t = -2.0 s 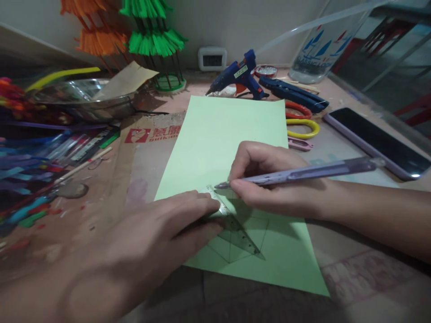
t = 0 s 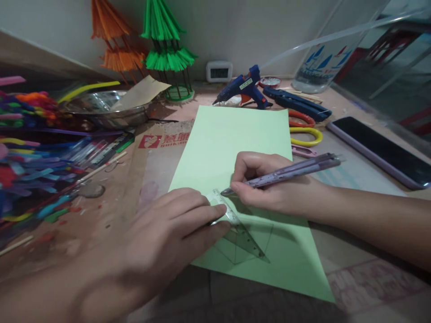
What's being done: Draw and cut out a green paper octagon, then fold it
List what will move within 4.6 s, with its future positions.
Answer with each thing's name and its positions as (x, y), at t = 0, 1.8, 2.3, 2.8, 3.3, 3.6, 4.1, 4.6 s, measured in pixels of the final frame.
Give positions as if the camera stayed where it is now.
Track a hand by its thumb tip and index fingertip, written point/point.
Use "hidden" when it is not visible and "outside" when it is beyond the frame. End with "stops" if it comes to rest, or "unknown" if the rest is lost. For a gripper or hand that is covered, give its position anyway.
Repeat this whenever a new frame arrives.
clear triangular ruler: (237, 230) (236, 240) (240, 225) (237, 233) stops
purple pen: (284, 174) hidden hidden (110, 182) stops
blue and clear pen: (59, 201) (59, 201) (51, 208) (155, 137) (217, 155) (300, 156) (287, 162) (273, 153)
left hand: (223, 224)/(225, 220) (219, 226)/(240, 204) (216, 226)/(235, 219) (214, 232)/(230, 225) (201, 227)/(229, 229) (200, 232)/(230, 231) (205, 231)/(229, 229) (205, 233)/(229, 230)
right hand: (228, 188)/(239, 189) (63, 196)/(67, 196) (6, 199)/outside (110, 120)/(129, 126) (215, 127)/(210, 117) (240, 136)/(240, 158) (227, 169)/(222, 163) (216, 181)/(237, 186)

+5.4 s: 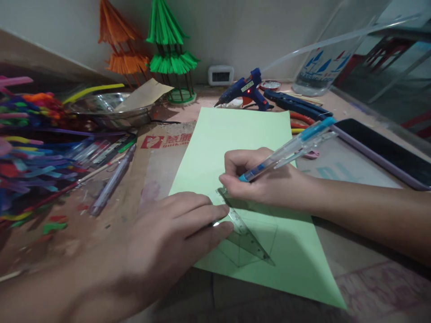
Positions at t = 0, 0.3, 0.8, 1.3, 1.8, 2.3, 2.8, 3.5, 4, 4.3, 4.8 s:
green paper sheet: (246, 193) (246, 193) (246, 193) (246, 193) (246, 193) (239, 183) (235, 183) (229, 182) (229, 180) (229, 178) (221, 175)
clear triangular ruler: (242, 233) (243, 234) (243, 234) (242, 235) (238, 233) (233, 230) (231, 220) (233, 221) (233, 220) (233, 219) (236, 246)
blue and clear pen: (283, 153) (282, 153) (280, 153) (279, 153) (315, 143) (295, 137) (289, 128) (281, 115) (294, 88) (289, 95) (277, 131)
left hand: (229, 227)/(227, 224) (225, 233)/(231, 223) (227, 229)/(231, 222) (222, 232)/(232, 226) (210, 236)/(231, 231) (202, 233)/(222, 229) (213, 236)/(221, 225) (221, 238)/(226, 228) (223, 235)/(226, 226) (222, 233)/(226, 222) (218, 260)/(231, 251)
right hand: (221, 181)/(240, 187) (220, 180)/(239, 187) (221, 181)/(240, 187) (221, 181)/(240, 186) (226, 151)/(228, 155) (270, 137)/(283, 126) unknown

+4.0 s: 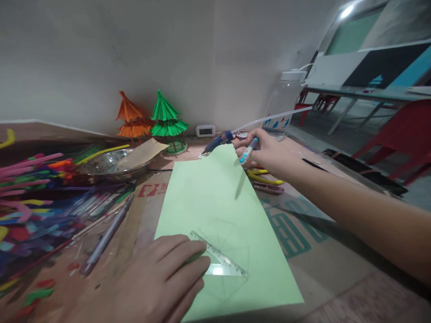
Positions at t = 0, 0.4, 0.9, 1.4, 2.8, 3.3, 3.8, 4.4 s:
green paper sheet: (217, 220) (217, 217) (210, 215) (207, 207) (206, 216) stops
clear triangular ruler: (217, 260) (217, 260) (220, 288) (220, 287) hidden (222, 289) (222, 287) (216, 269)
blue and clear pen: (248, 152) (247, 155) (246, 176) (242, 182) (231, 197) (231, 197) (230, 197) (250, 183)
left hand: (207, 277)/(213, 268) (206, 274)/(212, 265) (203, 302)/(218, 296) (204, 299)/(211, 291) unknown
right hand: (235, 156)/(247, 142) (235, 158)/(246, 145) (234, 172)/(236, 164) (229, 171)/(237, 166) (190, 227)/(205, 227) (190, 227)/(205, 227) (190, 225)/(205, 226) (205, 202)/(217, 207)

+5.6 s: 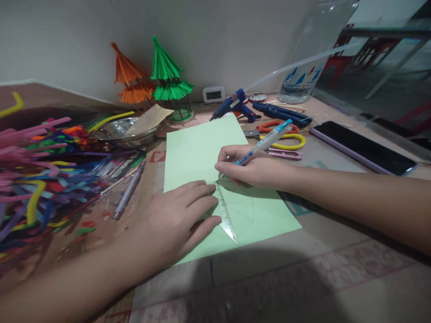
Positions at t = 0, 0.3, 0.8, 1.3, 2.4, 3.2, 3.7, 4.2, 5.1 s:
left hand: (217, 217)/(217, 204) (216, 217)/(221, 205) (217, 216)/(223, 205) (216, 216)/(222, 205) (215, 217)/(213, 214) stops

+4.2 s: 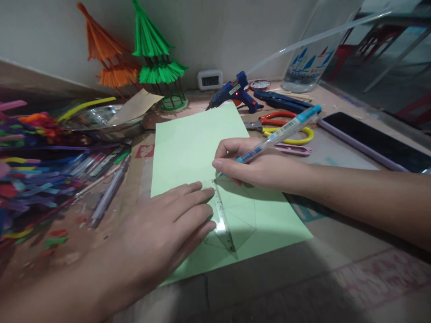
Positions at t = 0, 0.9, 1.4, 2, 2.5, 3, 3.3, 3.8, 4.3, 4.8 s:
blue and clear pen: (271, 141) (271, 142) (271, 143) (278, 127) (281, 129) stops
left hand: (207, 225)/(208, 217) (209, 223)/(210, 217) (212, 220)/(211, 216) (201, 220)/(212, 219) (198, 221)/(219, 218) (201, 220)/(216, 213) (206, 222)/(211, 210) (206, 224)/(212, 207) (207, 225)/(211, 209) (206, 224)/(209, 210)
right hand: (209, 165)/(221, 171) (209, 166)/(220, 171) (210, 166)/(221, 172) (211, 148)/(226, 159) (212, 154)/(224, 161) (212, 153)/(224, 162) (213, 151)/(222, 161) (209, 156)/(222, 163) stops

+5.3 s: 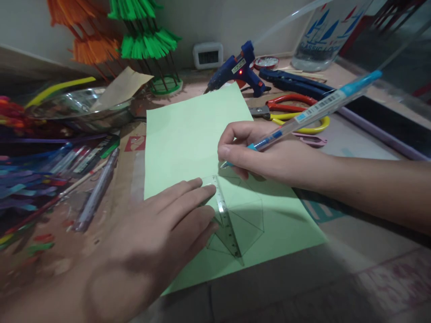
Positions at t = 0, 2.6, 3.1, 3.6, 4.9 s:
blue and clear pen: (300, 119) (298, 101) (300, 101) (307, 129) (273, 133)
left hand: (209, 226)/(210, 213) (203, 219)/(220, 210) (202, 214)/(218, 205) unknown
right hand: (211, 154)/(225, 160) (219, 117)/(234, 138) (216, 121)/(234, 143) (211, 182)/(240, 172) (212, 168)/(233, 167)

